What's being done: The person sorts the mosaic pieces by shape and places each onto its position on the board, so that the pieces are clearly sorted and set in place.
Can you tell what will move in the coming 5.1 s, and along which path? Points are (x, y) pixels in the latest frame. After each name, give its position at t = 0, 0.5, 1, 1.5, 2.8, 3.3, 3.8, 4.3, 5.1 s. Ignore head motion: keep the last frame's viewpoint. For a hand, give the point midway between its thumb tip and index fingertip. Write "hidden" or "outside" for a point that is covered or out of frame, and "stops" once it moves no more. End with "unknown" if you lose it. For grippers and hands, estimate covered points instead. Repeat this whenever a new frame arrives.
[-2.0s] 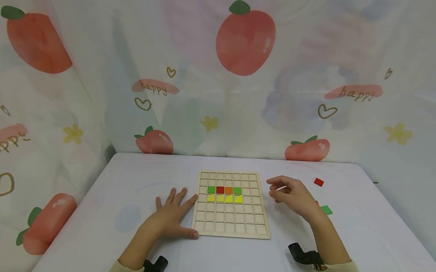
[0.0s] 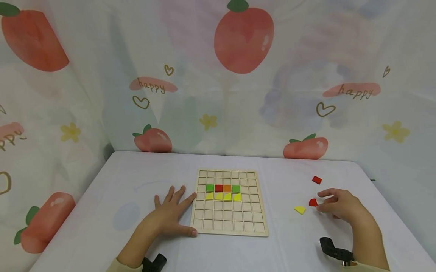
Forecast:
green square tile: (324, 208) (324, 205) (323, 204) (311, 194) (272, 187) (264, 182) (257, 180) (251, 181) (246, 185)
right hand: (323, 200) (327, 205) (325, 205) (315, 191) (280, 184) (271, 180) (265, 177) (259, 178) (253, 184)

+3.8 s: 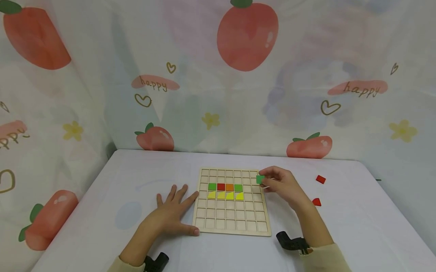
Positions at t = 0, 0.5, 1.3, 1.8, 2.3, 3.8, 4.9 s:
green square tile: (260, 179) (254, 180) (248, 185) (247, 186) stops
right hand: (268, 176) (262, 177) (256, 183) (254, 184) (254, 185) (258, 187) (274, 186)

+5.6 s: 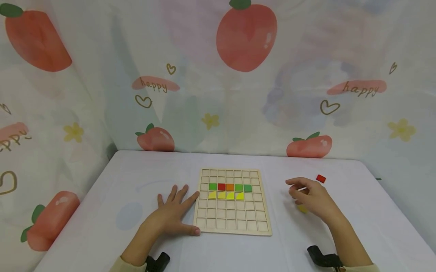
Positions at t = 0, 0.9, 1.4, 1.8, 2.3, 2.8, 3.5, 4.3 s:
yellow wedge tile: (302, 209) (302, 209) (302, 209) (299, 208) (288, 201) (276, 195) (262, 189) (252, 189)
right hand: (294, 186) (303, 200) (302, 206) (303, 207) (293, 196) (281, 191) (267, 184) (259, 184)

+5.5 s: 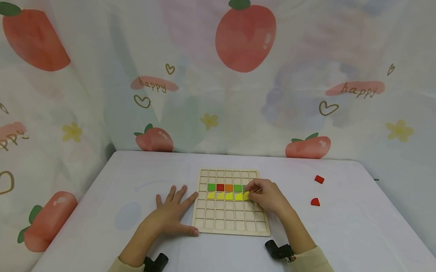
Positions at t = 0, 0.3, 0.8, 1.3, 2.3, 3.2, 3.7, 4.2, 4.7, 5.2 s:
right hand: (255, 192) (255, 192) (255, 194) (255, 195) (272, 179) (289, 169) (308, 170) (318, 170) (322, 170) (322, 173)

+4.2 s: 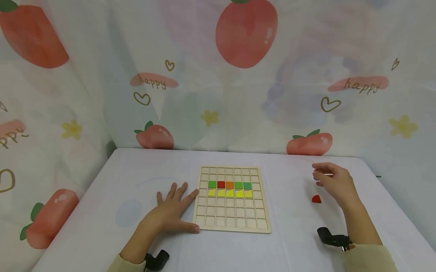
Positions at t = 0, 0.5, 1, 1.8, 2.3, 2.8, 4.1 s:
red square tile: (321, 176) (321, 176) (318, 178) (315, 180) (309, 179) (298, 175) (274, 179)
right hand: (319, 167) (324, 167) (324, 170) (322, 179) (316, 178) (305, 173) (283, 175)

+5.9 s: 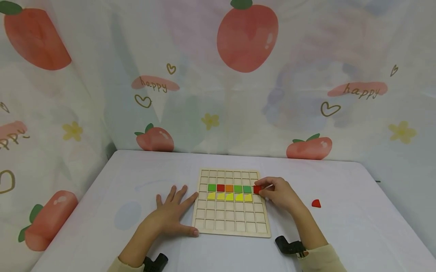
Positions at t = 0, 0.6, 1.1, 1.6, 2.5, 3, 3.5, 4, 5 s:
right hand: (265, 188) (265, 188) (264, 187) (267, 183) (288, 177) (307, 184) (318, 191) (322, 198) (319, 202)

